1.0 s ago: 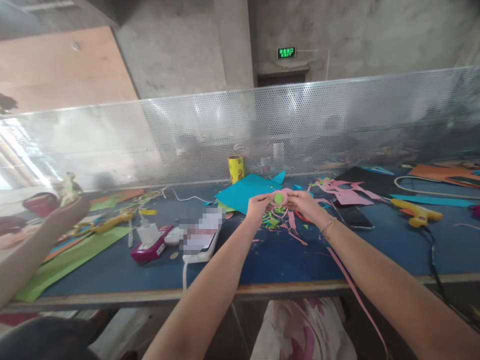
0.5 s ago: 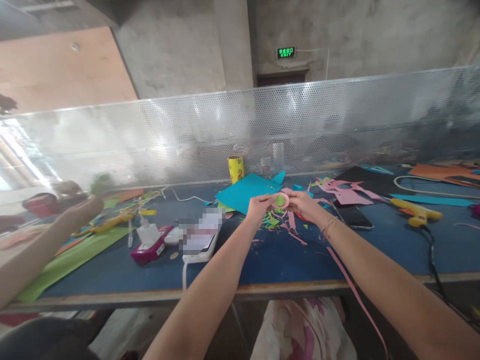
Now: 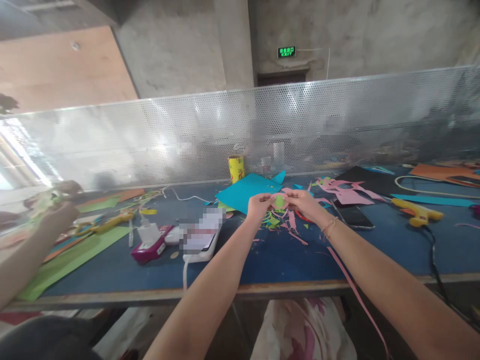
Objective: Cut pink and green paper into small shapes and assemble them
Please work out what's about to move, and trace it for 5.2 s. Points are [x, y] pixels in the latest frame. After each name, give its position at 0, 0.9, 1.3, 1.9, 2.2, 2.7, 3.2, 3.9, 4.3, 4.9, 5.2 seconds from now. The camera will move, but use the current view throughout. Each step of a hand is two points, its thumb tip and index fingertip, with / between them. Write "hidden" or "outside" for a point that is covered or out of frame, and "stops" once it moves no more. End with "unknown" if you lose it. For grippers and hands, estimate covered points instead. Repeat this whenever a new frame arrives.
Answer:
green paper circle: [280, 201] [281, 200] [280, 200] [290, 192] [280, 202] stops
right hand: [281, 199]/[280, 199] [283, 196]/[283, 197] [284, 197]/[285, 199] [291, 191]/[292, 192] [282, 197]/[285, 198] [281, 197]/[287, 201] [283, 196]/[283, 200] [283, 196]/[283, 200] [284, 196]/[283, 201] [282, 198]/[283, 203] [280, 203]/[278, 202]

